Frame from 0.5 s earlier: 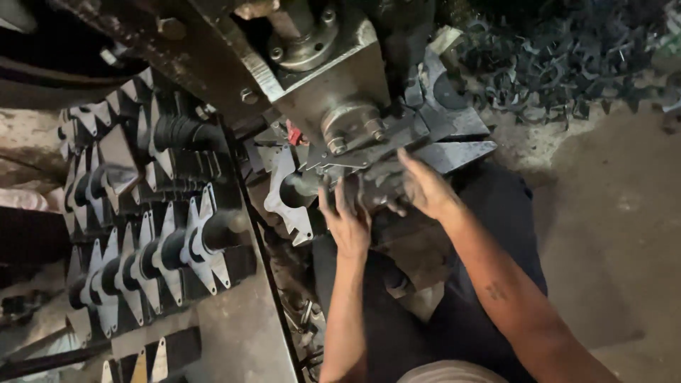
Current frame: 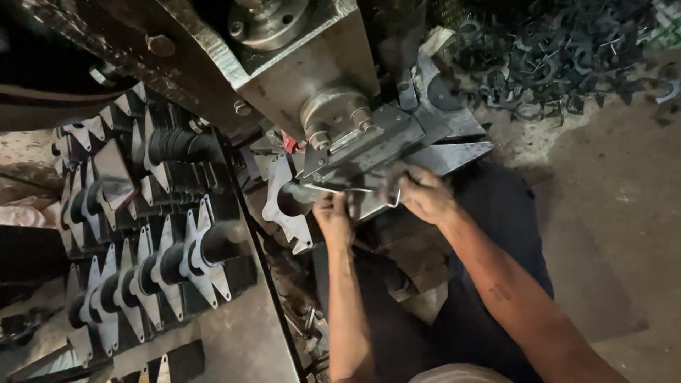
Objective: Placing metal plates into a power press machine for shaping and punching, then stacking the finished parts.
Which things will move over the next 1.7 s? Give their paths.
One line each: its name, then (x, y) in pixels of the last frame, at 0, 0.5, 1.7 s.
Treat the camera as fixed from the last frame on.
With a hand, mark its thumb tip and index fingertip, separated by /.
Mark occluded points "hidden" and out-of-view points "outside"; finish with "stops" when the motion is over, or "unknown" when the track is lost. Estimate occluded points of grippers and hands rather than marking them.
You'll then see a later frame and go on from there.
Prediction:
dark curved metal plate: (367, 185) (376, 181) (394, 151)
left hand: (343, 187)/(343, 182) (366, 196)/(368, 185) (382, 193)/(386, 167)
right hand: (402, 174)/(388, 179) (375, 191)/(371, 186) (410, 152)/(417, 135)

